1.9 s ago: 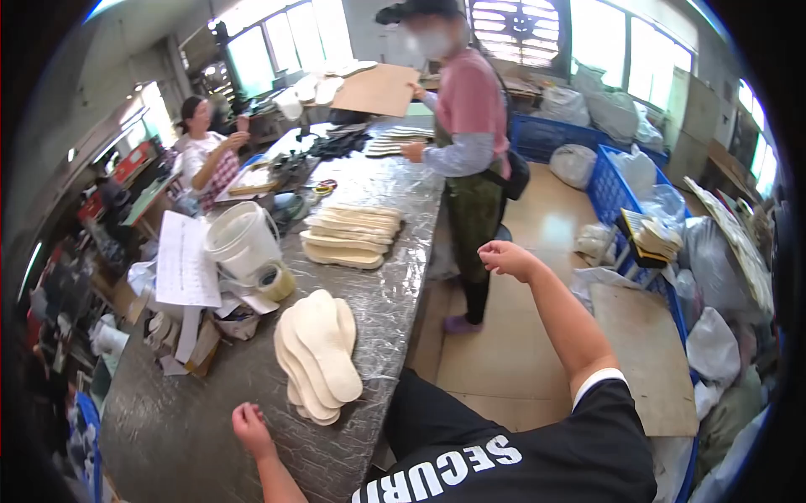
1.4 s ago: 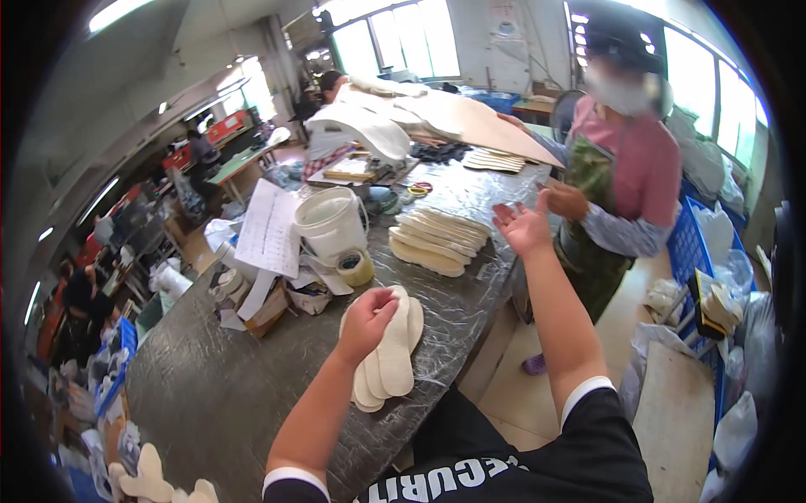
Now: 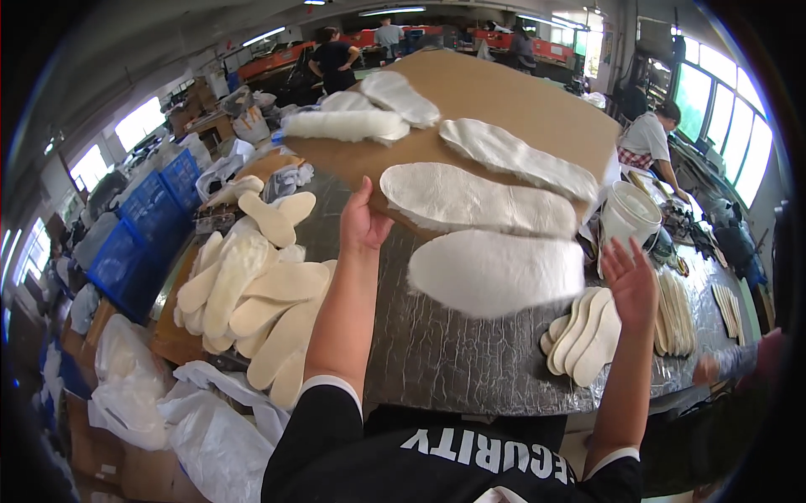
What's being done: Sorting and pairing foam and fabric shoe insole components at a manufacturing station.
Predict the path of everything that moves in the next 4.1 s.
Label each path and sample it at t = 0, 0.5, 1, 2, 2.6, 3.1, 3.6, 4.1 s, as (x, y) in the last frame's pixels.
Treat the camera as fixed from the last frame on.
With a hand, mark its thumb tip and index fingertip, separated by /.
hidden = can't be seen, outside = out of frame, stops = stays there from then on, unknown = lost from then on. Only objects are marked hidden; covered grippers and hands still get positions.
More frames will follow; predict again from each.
brown cardboard sheet carrying fleece liners: (460, 138) (411, 173) (428, 200) (426, 211) stops
white fleece insole liner: (496, 272) (494, 222) (516, 245) stops
small bunch of cream fleece-backed insoles: (275, 215) (275, 215) (275, 215) (276, 224) (293, 221) (264, 224) (278, 231) (293, 213)
left hand: (362, 179)/(379, 169) (391, 222)/(394, 215) (430, 259)/(438, 264) (287, 217)/(289, 220) (298, 242)/(280, 234) (252, 237)/(241, 221) (266, 245)/(253, 225) (289, 224)/(277, 207)
right hand: (643, 257)/(628, 240) (628, 355)/(625, 342) (611, 362)/(607, 356) (501, 400)/(499, 395) (499, 400)/(498, 395) (493, 421)/(494, 417) (507, 424)/(509, 419) (506, 425)/(505, 419)

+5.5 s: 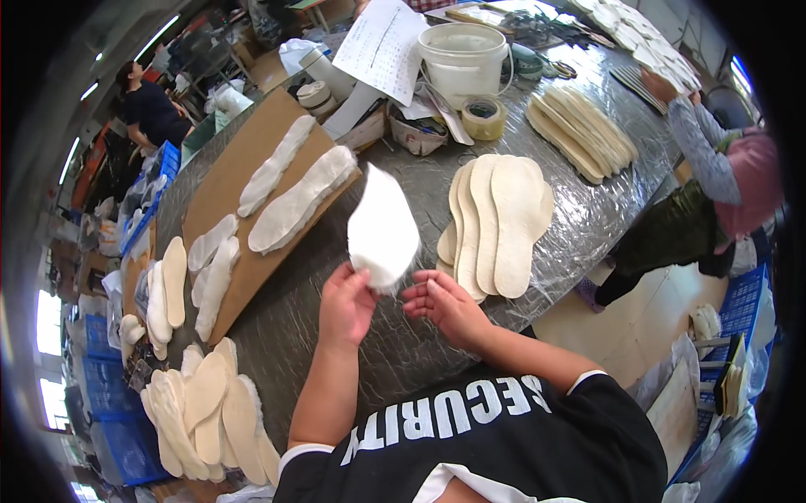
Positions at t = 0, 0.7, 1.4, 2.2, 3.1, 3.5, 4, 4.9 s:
white fleece insole liner: (382, 230) (585, 287) (618, 297) (631, 305) (617, 296) (453, 371) (386, 316) (349, 297)
cream foam insole: (516, 220) (516, 220) (477, 200) (396, 311) (381, 349) (374, 366) stops
left hand: (362, 271)/(367, 257) (443, 275)/(441, 271) (440, 212)/(442, 209) (294, 343)/(295, 319) (324, 376)/(326, 367) (387, 363)/(355, 313) (302, 352)/(299, 343) (302, 366)/(300, 353)
right hand: (426, 284)/(411, 281) (621, 303)/(596, 248) (636, 317)/(636, 268) (649, 325)/(643, 272) (625, 338)/(596, 278) (535, 359)/(457, 340) (432, 307)/(395, 295) (384, 328)/(381, 322)

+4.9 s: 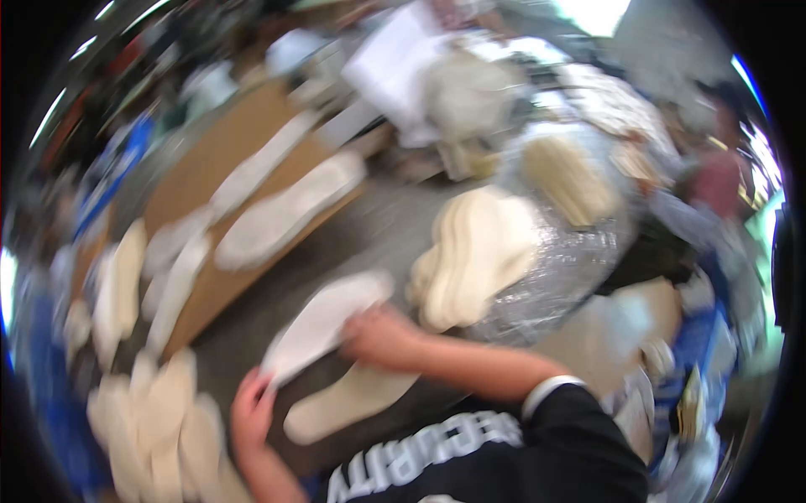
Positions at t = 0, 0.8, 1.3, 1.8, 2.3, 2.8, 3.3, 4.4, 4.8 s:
white fleece insole liner: (325, 322) (319, 332) (331, 328) (331, 318) (333, 322) (330, 322) (331, 324) (313, 334) (317, 329)
cream foam insole: (353, 397) (353, 397) (353, 397) (353, 397) (353, 397) (353, 397) (353, 397) (353, 397) (372, 393)
left hand: (270, 393)/(267, 378) (261, 365)/(259, 364) (278, 359)/(274, 353) (286, 360)/(283, 363) (291, 357)/(293, 359) (277, 384)/(271, 377) (275, 386)/(281, 393) (242, 405)/(247, 405) (361, 435)/(347, 407)
right hand: (362, 358)/(358, 350) (354, 379)/(332, 349) (368, 352)/(352, 330) (329, 373)/(324, 361) (333, 389)/(325, 388) (314, 394)/(301, 383) (324, 391)/(308, 381) (374, 321)/(358, 297) (392, 329)/(376, 303)

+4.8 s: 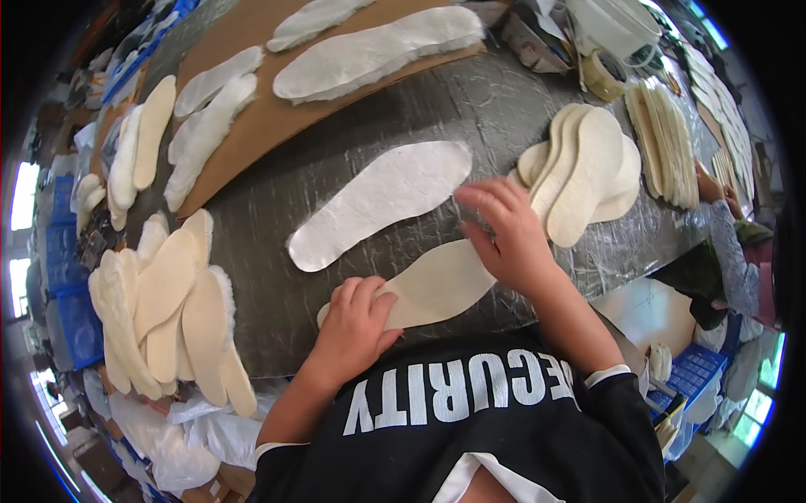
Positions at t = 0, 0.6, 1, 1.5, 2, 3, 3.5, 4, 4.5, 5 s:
white fleece insole liner: (378, 199) (378, 199) (376, 192) (398, 270) (420, 230) stops
cream foam insole: (422, 289) (438, 261) (282, 301) (325, 300) (438, 260) (431, 263) (435, 262) (437, 262) (443, 260) (448, 256)
left hand: (395, 336)/(390, 300) (368, 311)/(355, 258) (267, 334)/(255, 300) (280, 335)/(263, 284) (347, 350)/(320, 299) (350, 341)/(345, 302) (354, 339)/(346, 300) (352, 339)/(350, 299) (360, 342)/(354, 299) (370, 346)/(362, 299)
right hand: (475, 222)/(468, 185) (458, 235)/(445, 233) (401, 237)/(401, 229) (423, 315)/(429, 311) (471, 288)/(480, 242) (479, 266)/(471, 227) (478, 266)/(470, 226) (479, 272)/(468, 229) (479, 274)/(470, 231) (475, 292)/(470, 248)

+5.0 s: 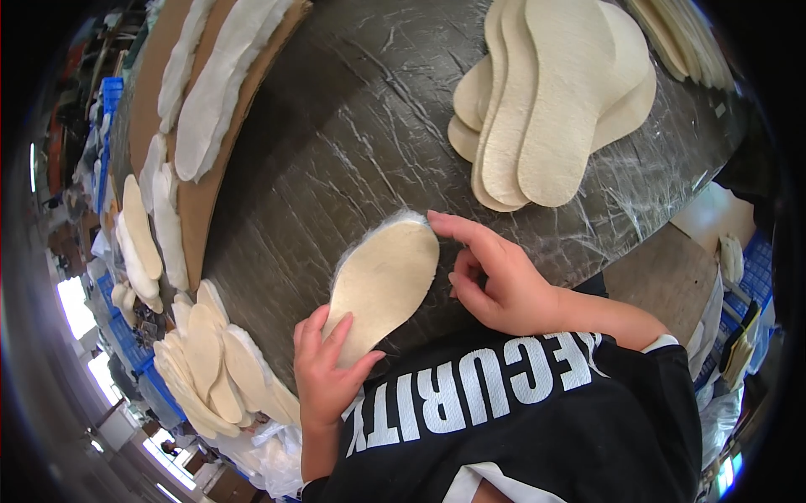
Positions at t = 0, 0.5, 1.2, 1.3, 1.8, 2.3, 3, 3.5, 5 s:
white fleece insole liner: (384, 225) (371, 264) (377, 270) (378, 269) (376, 267) (363, 259) (360, 327) (396, 290) hidden
cream foam insole: (380, 287) (383, 306) (384, 303) (384, 301) (385, 297) (367, 293) (367, 281) (370, 278) hidden
left hand: (375, 358)/(349, 320) (381, 351)/(349, 308) (346, 327)/(336, 326) (347, 323)/(337, 324) (348, 317)/(341, 318) (329, 317)/(318, 304) (301, 297)/(297, 288) (311, 316)/(306, 303) outside
right hand: (460, 286)/(436, 238) (442, 320)/(364, 264) (455, 321)/(369, 250) (453, 319)/(371, 247) (456, 315)/(372, 242) (448, 310)/(385, 226) (486, 276)/(475, 227) (465, 229)/(468, 194) unknown

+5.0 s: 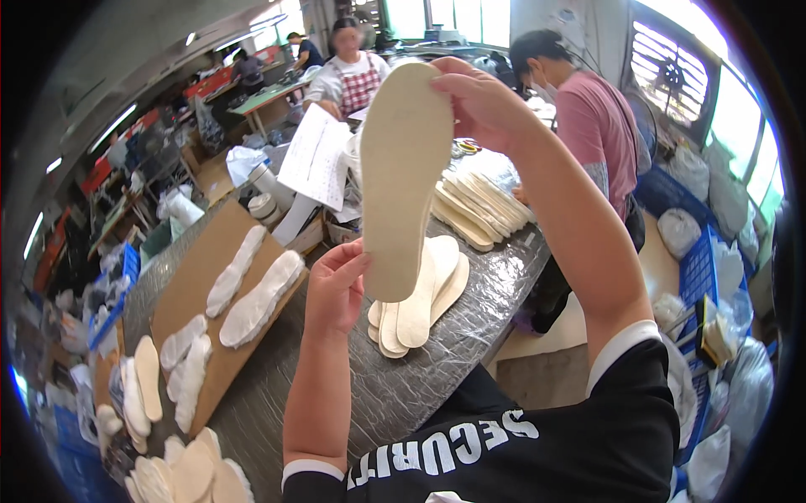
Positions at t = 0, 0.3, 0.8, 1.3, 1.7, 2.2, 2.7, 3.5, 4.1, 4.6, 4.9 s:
white fleece insole liner: (426, 233) (448, 213) hidden hidden hidden hidden hidden (353, 404) (353, 432) (343, 417) (322, 422)
cream foam insole: (403, 182) (426, 190) (468, 203) (493, 216) (501, 218) (493, 224) (470, 238) (374, 416) (370, 426) (358, 420) (356, 419)
left hand: (369, 255)/(369, 250) (386, 240)/(390, 236) (442, 214)/(442, 213) (465, 231)/(464, 231) (475, 235)/(473, 235) unknown
right hand: (432, 82)/(418, 77) (453, 116)/(447, 110) (519, 174)/(478, 166) (543, 193)/(505, 185) (546, 200)/(512, 190) (544, 203)/(509, 193) (527, 213)/(489, 204) (392, 369)/(366, 356) (344, 417)/(343, 416) (321, 405)/(318, 406) (347, 435)/(339, 424)

